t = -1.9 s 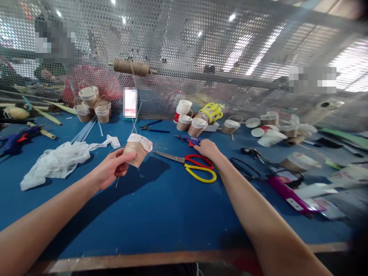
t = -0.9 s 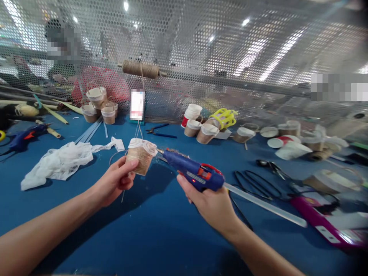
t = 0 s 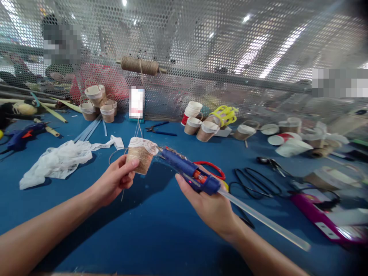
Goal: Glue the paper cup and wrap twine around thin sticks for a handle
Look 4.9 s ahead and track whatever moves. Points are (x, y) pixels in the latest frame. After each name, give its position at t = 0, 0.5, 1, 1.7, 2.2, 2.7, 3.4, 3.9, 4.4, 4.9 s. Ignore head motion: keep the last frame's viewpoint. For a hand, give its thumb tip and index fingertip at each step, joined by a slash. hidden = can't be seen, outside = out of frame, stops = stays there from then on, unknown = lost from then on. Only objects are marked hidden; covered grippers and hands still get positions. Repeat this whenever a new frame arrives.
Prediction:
burlap-wrapped paper cup with lace trim: (141, 156) (141, 155) (141, 155) (144, 156) (145, 159) (145, 160) (144, 157) (136, 150) (143, 155) (152, 147)
blue hot glue gun: (191, 171) (190, 171) (189, 171) (197, 161) (188, 164) (185, 163) (188, 164) (200, 145) (189, 143) (195, 150)
thin sticks: (137, 133) (137, 133) (138, 133) (150, 135) (154, 138) (152, 138) (146, 135) (132, 128) (140, 127) (131, 142)
left hand: (140, 160)/(135, 164) (140, 160)/(135, 165) (139, 159)/(133, 166) (135, 156)/(142, 163) (136, 157)/(144, 164) (137, 159)/(145, 165) (136, 160)/(140, 165) (134, 162)/(133, 154) (139, 173)/(141, 156) (141, 160)/(137, 151)
right hand: (179, 173)/(176, 174) (180, 173)/(177, 176) (179, 174)/(177, 178) (188, 167)/(182, 176) (180, 170)/(176, 182) (180, 171)/(176, 183) (186, 172)/(181, 182) (190, 148)/(197, 152) (184, 143)/(189, 147) (143, 154)/(147, 138)

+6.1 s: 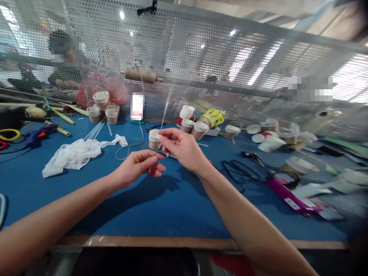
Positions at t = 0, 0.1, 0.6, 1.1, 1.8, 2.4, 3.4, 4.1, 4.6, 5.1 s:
thin sticks: (163, 125) (169, 118) (211, 117) (245, 126) (225, 121) (180, 111) (174, 117) (174, 118) (174, 118) (141, 129)
left hand: (159, 156)/(162, 158) (163, 158)/(166, 161) (147, 226)/(143, 177) outside outside/(214, 240) (171, 149)/(167, 149) (163, 151)/(161, 154) (162, 151)/(161, 153) (163, 150)/(161, 152) (143, 128)/(142, 131)
right hand: (159, 138)/(157, 135) (162, 132)/(161, 131) (203, 113)/(206, 117) (232, 124)/(237, 131) (209, 126)/(214, 133) (168, 128)/(169, 132) (166, 134)/(164, 137) (165, 136)/(164, 138) (166, 136)/(164, 139) (185, 112)/(184, 113)

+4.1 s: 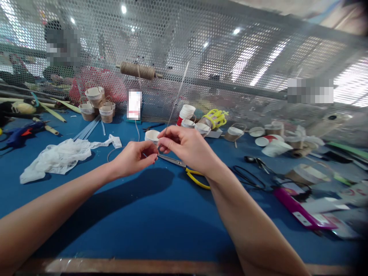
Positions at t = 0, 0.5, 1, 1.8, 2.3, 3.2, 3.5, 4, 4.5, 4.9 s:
thin sticks: (171, 119) (171, 119) (134, 130) (129, 132) (132, 132) (150, 160) (152, 161) (161, 127) (156, 135) (153, 137)
left hand: (156, 156)/(155, 159) (158, 155)/(155, 157) (136, 130)/(134, 133) (133, 131)/(131, 137) (137, 133)/(134, 138) (155, 154)/(161, 151) (155, 156)/(163, 157) (154, 148)/(153, 150) (158, 156)/(154, 161) (149, 146)/(147, 150)
right hand: (160, 139)/(158, 142) (161, 139)/(158, 143) (184, 112)/(183, 113) unknown

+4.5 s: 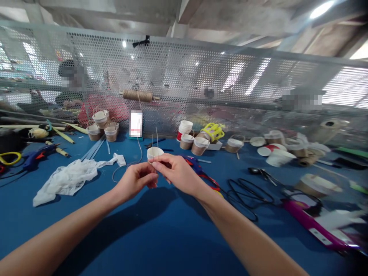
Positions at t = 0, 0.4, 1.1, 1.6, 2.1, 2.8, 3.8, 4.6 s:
thin sticks: (156, 154) (153, 157) (145, 163) (146, 154) (144, 159) (140, 159) (136, 155) (172, 154)
left hand: (159, 174)/(155, 179) (150, 165)/(149, 169) (151, 162)/(150, 162) (148, 156)/(149, 152) (147, 152)/(152, 154) (135, 141)/(137, 147) (126, 135)/(128, 139) (154, 169)/(161, 167)
right hand: (153, 163)/(148, 165) (152, 162)/(153, 172) (142, 172)/(141, 174) (146, 164)/(144, 179) (145, 163)/(143, 189) (152, 156)/(145, 165) (146, 166)/(143, 172) (186, 133)/(186, 133)

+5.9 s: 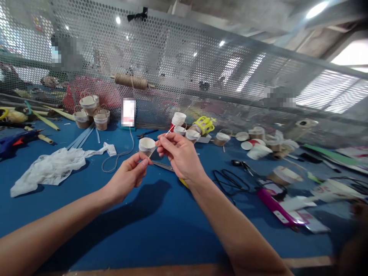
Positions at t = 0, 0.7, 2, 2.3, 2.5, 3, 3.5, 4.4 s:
thin sticks: (155, 149) (158, 151) (142, 124) (130, 122) (119, 130) (153, 156) (156, 139) (152, 153)
single thin stick: hidden hidden hidden (155, 102) (153, 111) (164, 116) (162, 120) hidden
left hand: (152, 158)/(150, 165) (154, 162)/(151, 169) (135, 139)/(137, 149) (127, 134)/(128, 141) (124, 130)/(125, 135) (155, 160)/(151, 165) (151, 164)/(152, 163) (152, 173)/(154, 174)

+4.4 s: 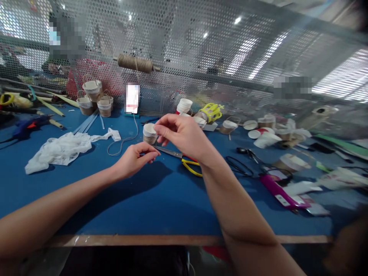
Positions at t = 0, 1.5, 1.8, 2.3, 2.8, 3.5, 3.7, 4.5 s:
thin sticks: (158, 136) (160, 123) (162, 118) (162, 117) (163, 116) (163, 115) (162, 116) (164, 118)
left hand: (158, 155)/(159, 156) (160, 146)/(155, 152) (159, 147)/(156, 151) (159, 147)/(155, 152) (160, 147)/(155, 152) (159, 146)/(156, 152) (159, 146)/(156, 152) (157, 155)/(157, 154)
right hand: (154, 128)/(155, 132) (162, 129)/(157, 128) (158, 132)/(158, 134) (161, 128)/(159, 132) (161, 130)/(160, 130) (159, 137)/(162, 132) (158, 134)/(159, 133) (160, 133)/(159, 135)

